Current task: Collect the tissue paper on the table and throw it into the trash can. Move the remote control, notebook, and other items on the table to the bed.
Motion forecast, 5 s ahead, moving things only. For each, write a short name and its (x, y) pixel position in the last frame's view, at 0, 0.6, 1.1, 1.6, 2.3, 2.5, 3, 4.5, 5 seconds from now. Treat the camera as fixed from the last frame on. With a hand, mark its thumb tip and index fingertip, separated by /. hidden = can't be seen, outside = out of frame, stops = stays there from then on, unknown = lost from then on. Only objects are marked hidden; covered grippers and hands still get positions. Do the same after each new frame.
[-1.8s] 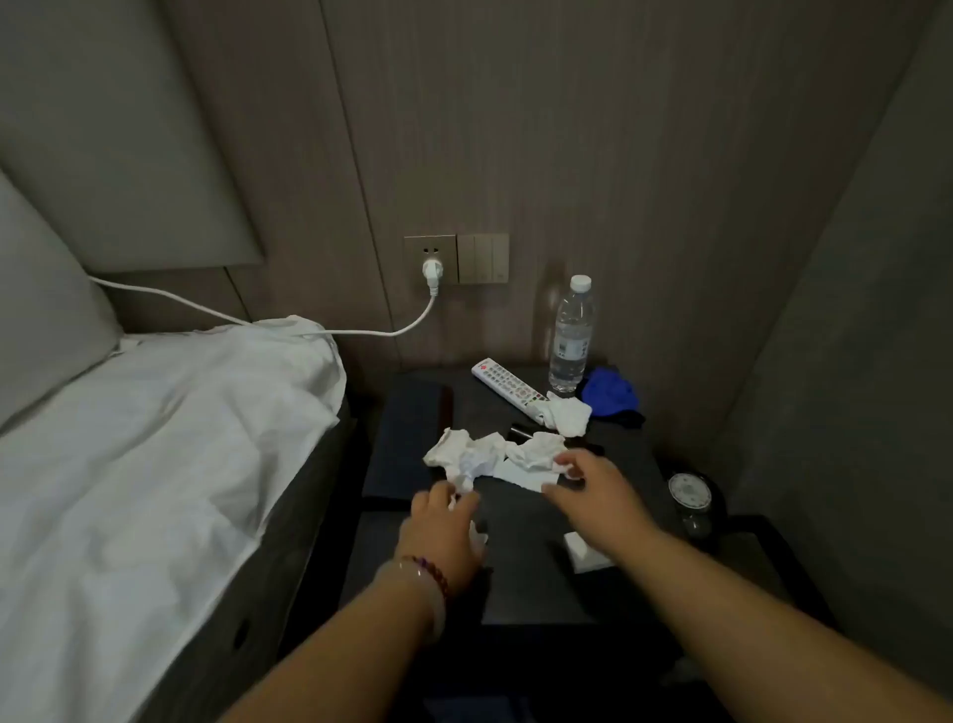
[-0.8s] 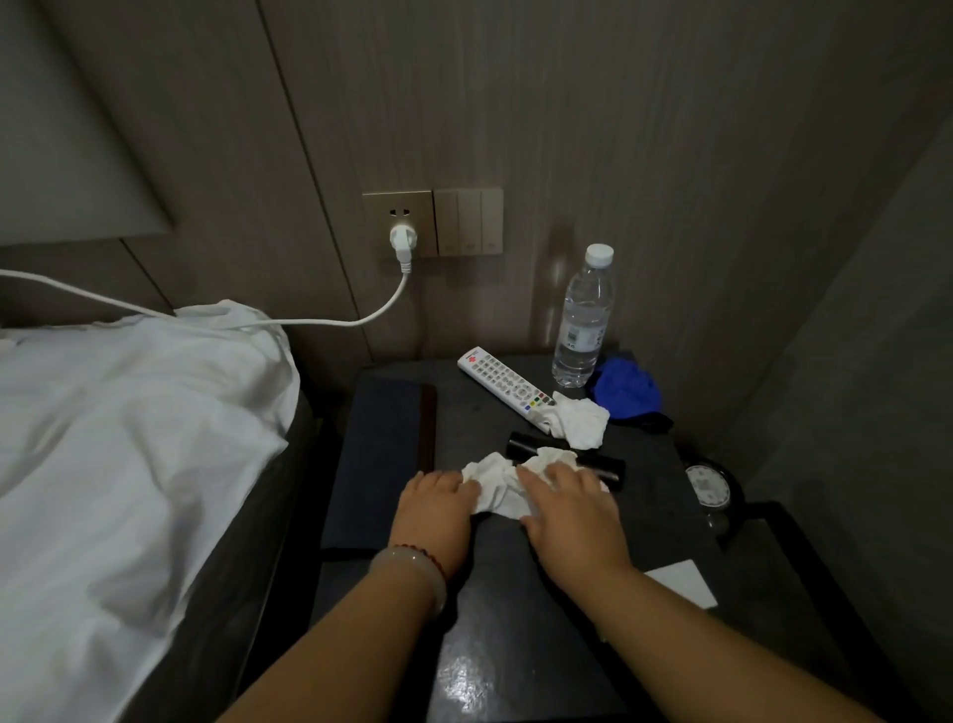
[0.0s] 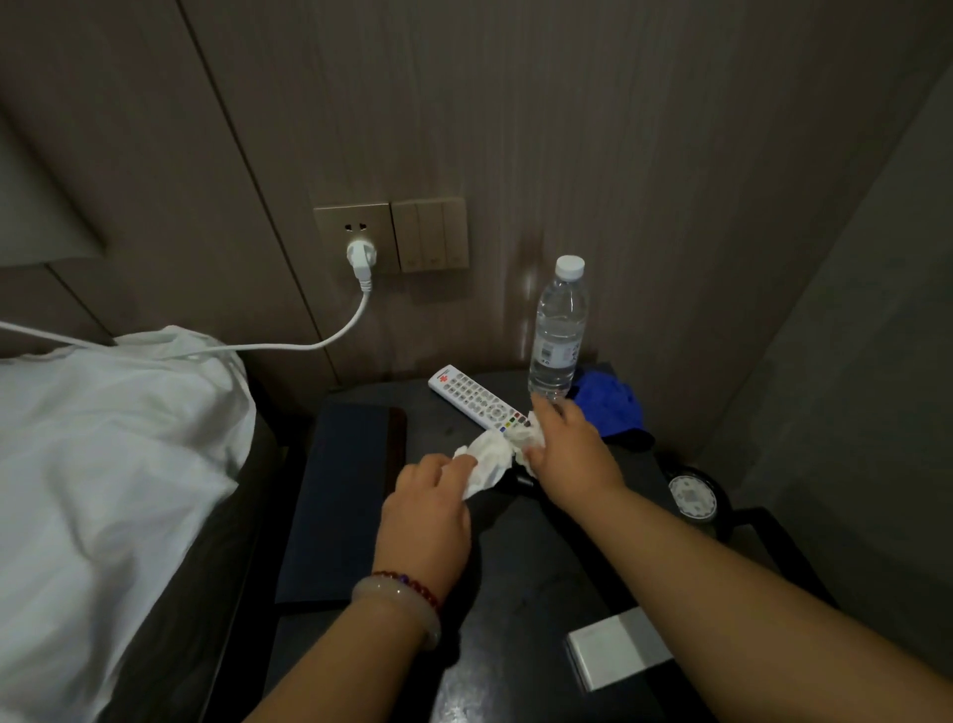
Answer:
crumpled white tissues: (502, 452) (584, 431) outside outside outside outside hidden hidden hidden
slim white box: (625, 645) (625, 645) (625, 645) (625, 645) (625, 645) (625, 645) (625, 645) (598, 598) (453, 573)
left hand: (454, 505)/(471, 468) (569, 453)/(568, 423) outside outside outside outside outside (595, 649)/(567, 573) (437, 606)/(446, 569)
right hand: (532, 444)/(535, 394) (587, 441)/(577, 424) outside outside outside outside outside (620, 531)/(618, 505) (544, 510)/(544, 460)

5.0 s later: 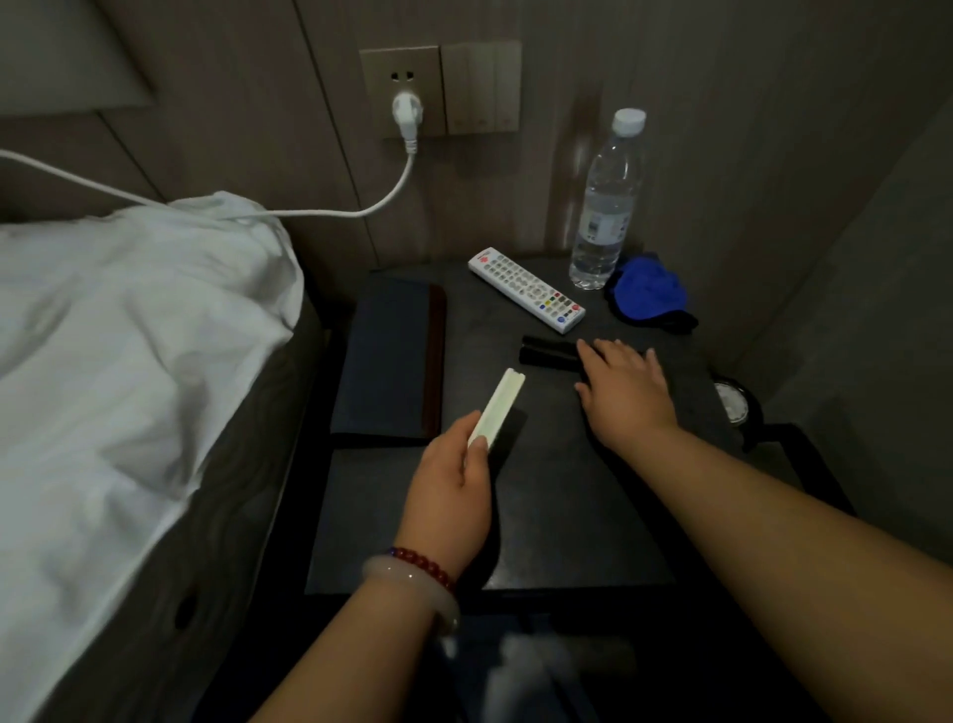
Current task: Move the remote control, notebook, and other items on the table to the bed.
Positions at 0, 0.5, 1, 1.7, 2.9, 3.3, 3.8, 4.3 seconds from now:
slim white box: (493, 416) (460, 419) (287, 405) outside outside stops
slim glossy black case: (578, 358) (561, 346) (355, 362) outside (42, 418) stops
dark notebook with brown spine: (392, 359) (392, 359) (392, 359) (392, 359) (392, 359) (392, 359) (401, 355) (315, 315)
left hand: (478, 437)/(487, 410) (446, 442)/(439, 407) (279, 448)/(264, 413) outside (326, 355)/(320, 330) (429, 382)/(397, 331) (443, 395)/(365, 311) (352, 346)/(238, 242)
right hand: (580, 379)/(583, 335) (575, 370)/(581, 330) (355, 398)/(370, 340) (12, 404)/(18, 345) (360, 355)/(359, 327) (499, 364)/(496, 336) (497, 371)/(494, 342) (505, 321)/(518, 269)

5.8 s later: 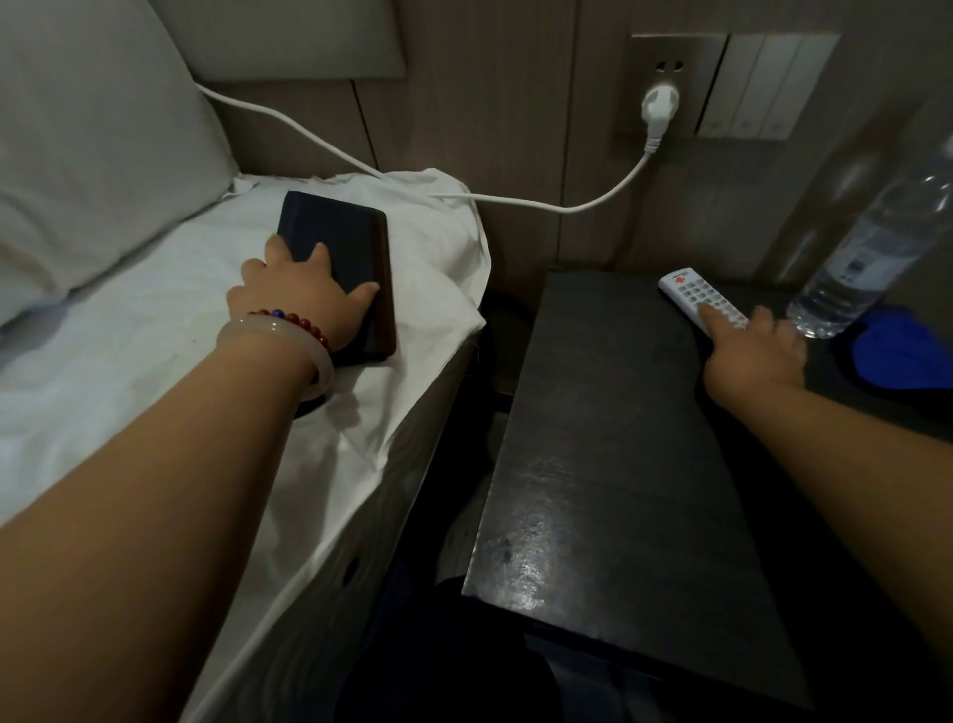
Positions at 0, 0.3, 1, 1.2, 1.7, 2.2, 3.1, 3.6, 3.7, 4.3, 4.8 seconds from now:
white remote control: (712, 309) (698, 308) (483, 389) (345, 306) (199, 330) (177, 361) (177, 361) (177, 361) (177, 361) (177, 361) hidden
clear plastic water bottle: (874, 249) (874, 249) (874, 249) (874, 249) (874, 249) (874, 249) (874, 249) (850, 255) (818, 279) (382, 308) (157, 289)
left hand: (371, 283)/(318, 249) (388, 264)/(337, 214) (494, 414)/(474, 333) (371, 335)/(307, 259) (214, 357)/(171, 348) (330, 307)/(301, 248) (939, 298)/(829, 200) (894, 272)/(846, 238) (868, 295)/(818, 255) (431, 305)/(370, 252) (257, 284)/(189, 269)
right hand: (716, 361)/(714, 301) (711, 353)/(724, 284) (537, 421)/(507, 347) (525, 387)/(519, 295) (507, 430)/(491, 345) (545, 426)/(529, 356) (808, 447)/(796, 425) (826, 451)/(816, 426) (823, 439)/(816, 412) (745, 438)/(742, 406) (696, 445)/(690, 418)

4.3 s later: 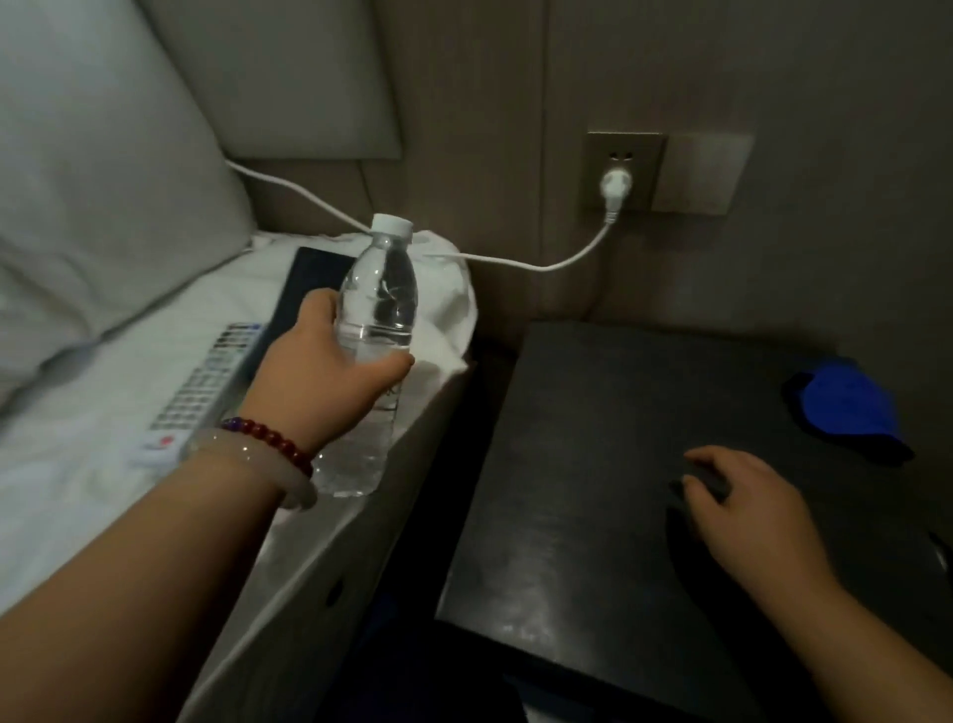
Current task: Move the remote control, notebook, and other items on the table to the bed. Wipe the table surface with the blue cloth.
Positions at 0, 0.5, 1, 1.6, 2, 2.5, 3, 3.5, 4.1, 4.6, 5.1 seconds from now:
clear plastic water bottle: (368, 355) (183, 336) (193, 352) (183, 357) (134, 399) (134, 399) hidden hidden hidden hidden hidden
blue cloth with black trim: (849, 407) (849, 407) (849, 407) (849, 407) (849, 407) (849, 407) (854, 401) (814, 420) (677, 489) (718, 508) (775, 552)
left hand: (409, 353)/(361, 309) (267, 332)/(210, 318) (248, 353)/(183, 304) (236, 365)/(173, 316) (265, 359)/(254, 291) (656, 449)/(652, 428) (828, 456)/(881, 412) (765, 395)/(773, 397) (637, 439)/(623, 423) (606, 426)/(617, 433) (652, 483)/(650, 441)
right hand: (690, 475)/(689, 446) (645, 479)/(642, 455) (650, 492)/(647, 467) (648, 491)/(643, 467) (659, 490)/(653, 467) (720, 502)/(717, 477) (831, 522)/(823, 497) (832, 510)/(843, 487) (742, 500)/(759, 505) (829, 501)/(847, 520) (916, 544)/(923, 543)

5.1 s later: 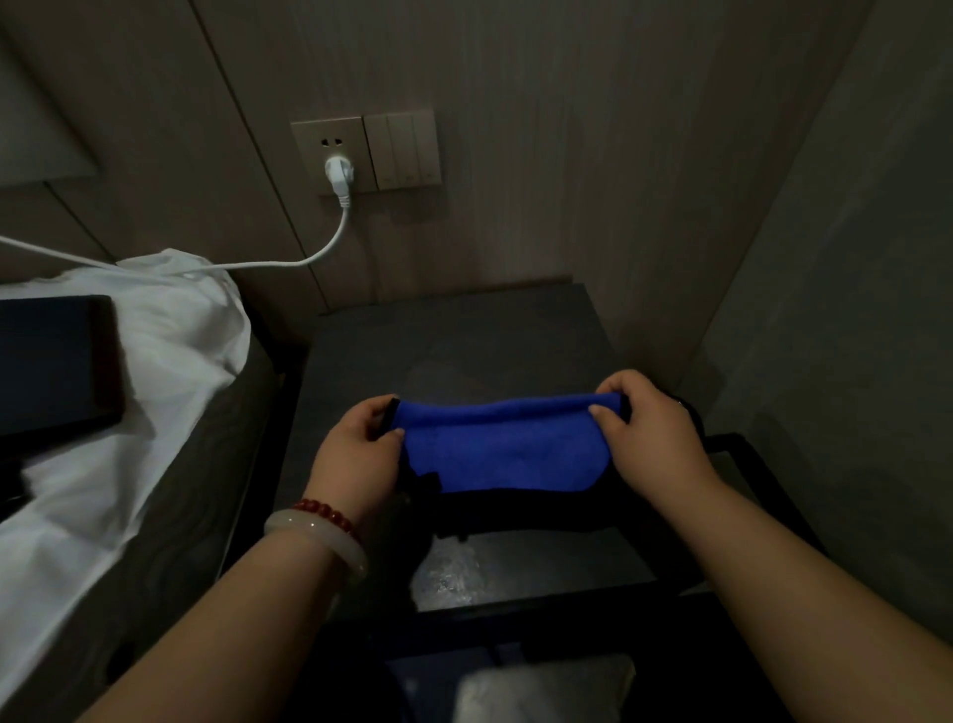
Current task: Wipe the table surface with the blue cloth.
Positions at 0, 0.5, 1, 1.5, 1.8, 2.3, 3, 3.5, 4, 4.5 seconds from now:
blue cloth with black trim: (506, 446) (541, 459) (574, 529) (563, 510) (555, 474) (535, 350) (515, 304) (427, 314) (438, 340) (475, 456)
left hand: (403, 426)/(399, 391) (440, 464)/(427, 413) (520, 529)/(509, 479) (563, 535)/(540, 476) (551, 502)/(535, 446) (530, 370)/(519, 337) (498, 327)/(489, 303) (414, 344)/(406, 319) (406, 391)/(388, 354) (378, 491)/(353, 453)
right hand: (594, 403)/(597, 400) (646, 406)/(634, 409) (619, 495)/(623, 443) (566, 534)/(589, 471) (562, 492)/(584, 439) (541, 364)/(560, 332) (527, 315)/(533, 286) (435, 329)/(444, 301) (460, 353)/(462, 317) (472, 502)/(494, 493)

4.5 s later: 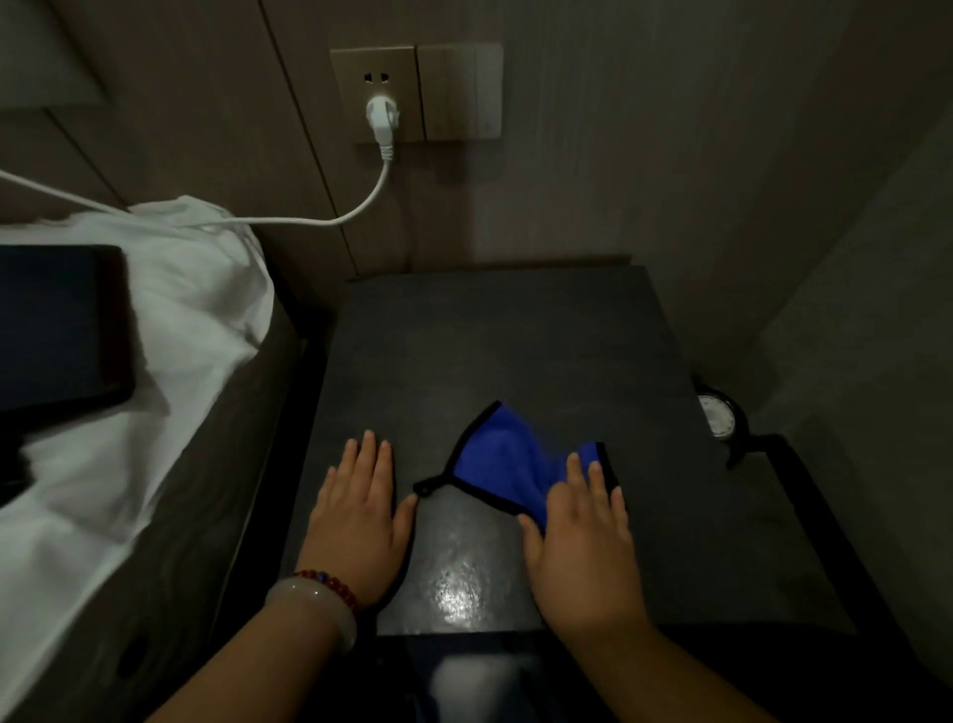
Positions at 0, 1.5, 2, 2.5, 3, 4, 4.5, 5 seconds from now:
blue cloth with black trim: (529, 470) (633, 487) (564, 375) (501, 333) (372, 349) (410, 322) (455, 371) (398, 497)
left hand: (412, 494)/(383, 443) (406, 496)/(382, 444) (393, 522)/(377, 477) (397, 524)/(382, 473) (397, 531)/(381, 478) (396, 527)/(382, 473) (365, 515)/(361, 478) (303, 497)/(309, 470)
right hand: (515, 514)/(538, 503) (602, 492)/(618, 455) (539, 379)/(562, 346) (478, 340)/(493, 309) (350, 361)/(350, 324) (384, 334)/(388, 299) (426, 378)/(437, 340) (372, 542)/(377, 492)

